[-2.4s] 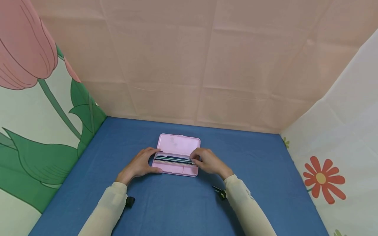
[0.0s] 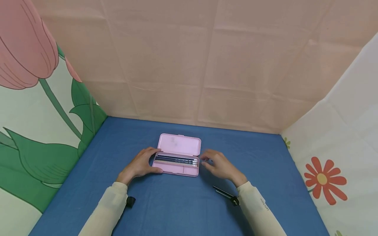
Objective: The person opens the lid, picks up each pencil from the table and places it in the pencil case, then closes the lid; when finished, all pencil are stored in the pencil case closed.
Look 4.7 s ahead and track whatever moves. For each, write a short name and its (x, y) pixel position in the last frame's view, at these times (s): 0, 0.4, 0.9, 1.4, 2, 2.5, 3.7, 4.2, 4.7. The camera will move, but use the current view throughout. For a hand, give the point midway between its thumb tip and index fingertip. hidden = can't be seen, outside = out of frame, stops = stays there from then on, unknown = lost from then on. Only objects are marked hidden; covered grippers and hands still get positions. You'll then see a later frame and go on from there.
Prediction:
dark blue pencil: (227, 193) (227, 193) (227, 193) (227, 193) (237, 198) (237, 194) (209, 165) (190, 158) (180, 156)
right hand: (198, 162) (214, 172) (230, 191) (239, 201) (239, 200) (239, 196) (211, 167) (197, 161) (185, 157)

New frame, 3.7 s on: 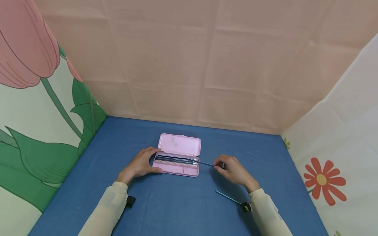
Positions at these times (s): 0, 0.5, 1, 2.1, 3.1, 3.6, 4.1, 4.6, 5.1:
dark blue pencil: (210, 165) (190, 158) (180, 156) (177, 157) (177, 157) hidden hidden hidden hidden
right hand: (211, 167) (197, 161) (185, 157) (180, 158) (203, 161) (220, 172) (233, 190) (236, 201) (237, 204)

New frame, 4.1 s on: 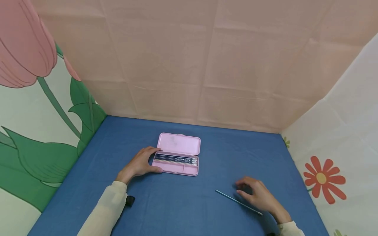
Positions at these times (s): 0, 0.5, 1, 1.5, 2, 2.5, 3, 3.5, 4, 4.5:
light blue pencil: (239, 202) (239, 202) (239, 202) (238, 196) (229, 181) (216, 171) (204, 164) (192, 158) (179, 155) (177, 155)
right hand: (233, 189) (236, 200) (237, 203) (236, 197) (227, 184) (214, 173) (204, 165) (193, 160) (183, 156) (178, 155)

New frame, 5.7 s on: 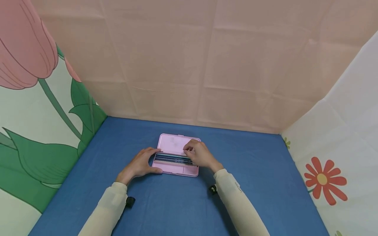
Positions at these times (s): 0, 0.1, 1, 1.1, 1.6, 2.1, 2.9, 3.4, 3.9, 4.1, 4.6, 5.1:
left hand: (159, 160) (159, 160) (159, 160) (159, 160) (159, 160) (159, 160) (158, 160) (156, 156) (156, 146) (158, 146) (160, 154) (160, 158)
right hand: (181, 151) (184, 150) (200, 141) (200, 141) (196, 144) (196, 143) (198, 144) (197, 149) (195, 157) (194, 159) (191, 163) (187, 163)

